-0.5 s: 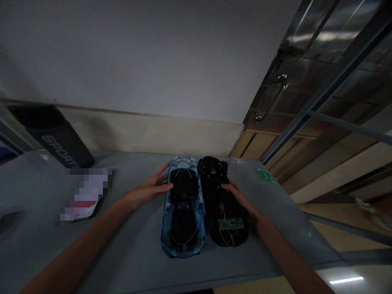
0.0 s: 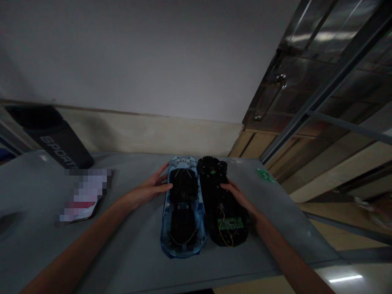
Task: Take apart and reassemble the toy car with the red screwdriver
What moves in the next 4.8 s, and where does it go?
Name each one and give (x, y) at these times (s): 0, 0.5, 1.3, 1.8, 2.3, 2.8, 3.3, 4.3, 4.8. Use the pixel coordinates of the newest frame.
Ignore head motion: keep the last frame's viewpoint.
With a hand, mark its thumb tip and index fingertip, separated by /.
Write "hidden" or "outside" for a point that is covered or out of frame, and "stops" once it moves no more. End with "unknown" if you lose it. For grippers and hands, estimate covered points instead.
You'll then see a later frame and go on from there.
black toy car chassis: (222, 202) (222, 202) (222, 202) (222, 202) (222, 202) (226, 203) (244, 218) (221, 208) (181, 214)

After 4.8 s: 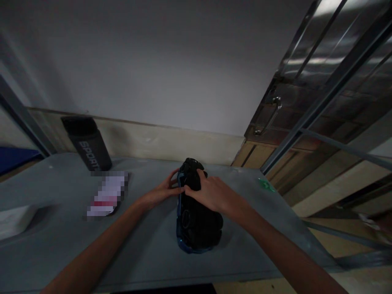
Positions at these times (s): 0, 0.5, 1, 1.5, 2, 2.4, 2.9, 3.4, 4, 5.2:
left hand: (183, 189)/(183, 169) (183, 189)/(182, 169) (181, 185)/(181, 169) (179, 188)/(181, 170) (177, 187)/(178, 169) (174, 183)/(175, 169) (178, 184)/(179, 170) (181, 184)/(180, 170) stops
right hand: (184, 187)/(196, 177) (181, 191)/(194, 180) (181, 192)/(194, 175) (211, 184)/(208, 185) (216, 186)/(215, 190) (205, 200)/(205, 202) (208, 199)/(206, 199) (206, 190)/(205, 193) (206, 193)/(206, 195) (204, 195)/(208, 192)

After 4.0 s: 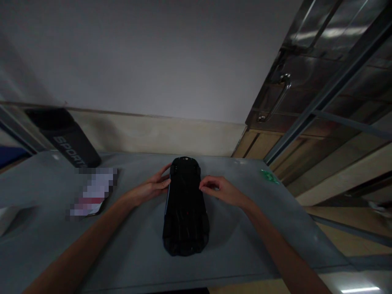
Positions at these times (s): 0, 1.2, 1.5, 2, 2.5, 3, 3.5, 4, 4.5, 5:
right hand: (199, 190)/(200, 192) (198, 191)/(202, 188) (205, 184)/(207, 185) (235, 190)/(235, 192) (231, 191)/(232, 191) (211, 183)/(215, 186) (170, 196)/(171, 195) (171, 191)/(171, 193) (173, 191)/(172, 191) (173, 188)/(172, 187)

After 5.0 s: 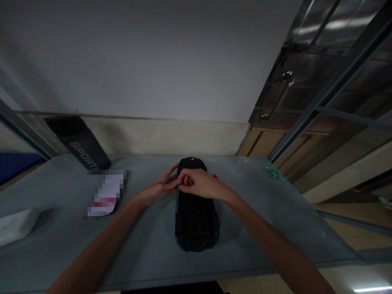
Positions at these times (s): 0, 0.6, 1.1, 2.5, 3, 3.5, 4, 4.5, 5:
right hand: (181, 186)/(181, 185) (216, 182)/(215, 180) (216, 182)/(211, 178) (213, 175)/(215, 172) (214, 175)/(207, 172) (215, 175)/(206, 169) (212, 177)/(202, 168) (213, 176)/(205, 174) (213, 176)/(208, 174)

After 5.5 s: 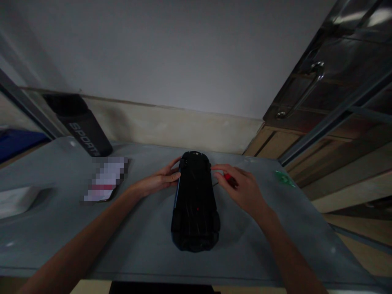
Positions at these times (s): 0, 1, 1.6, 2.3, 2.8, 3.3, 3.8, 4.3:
red screwdriver: (227, 177) (228, 175) (226, 177) (223, 172) (185, 165) (183, 168) hidden hidden
left hand: (181, 175)/(184, 157) (181, 175)/(184, 157) (181, 174)/(185, 157) (182, 174)/(186, 157) (182, 175)/(187, 157) (181, 176)/(187, 161) (178, 178)/(185, 169) (178, 178)/(184, 167)
right hand: (217, 175)/(210, 170) (219, 173)/(214, 171) (217, 176)/(210, 171) (216, 174)/(214, 174) (180, 169)/(182, 174) (179, 169)/(181, 171) (174, 167)/(177, 168) (176, 171)/(173, 169)

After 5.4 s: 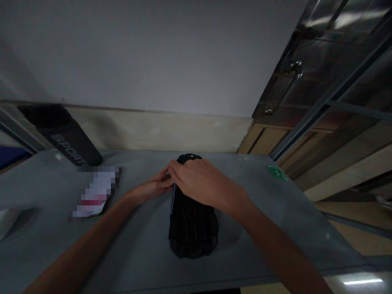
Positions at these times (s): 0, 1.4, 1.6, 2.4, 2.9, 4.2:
red screwdriver: hidden hidden hidden hidden (221, 178) (214, 189)
left hand: (174, 182)/(180, 169) (173, 183)/(179, 172) (174, 183)/(180, 173) (176, 181)/(181, 164) (175, 180)/(179, 160) (175, 180)/(180, 161)
right hand: (172, 173)/(173, 175) (170, 174)/(171, 175) (171, 177)/(170, 177) (172, 172)/(175, 174) (213, 161)/(215, 174) (207, 174)/(207, 176)

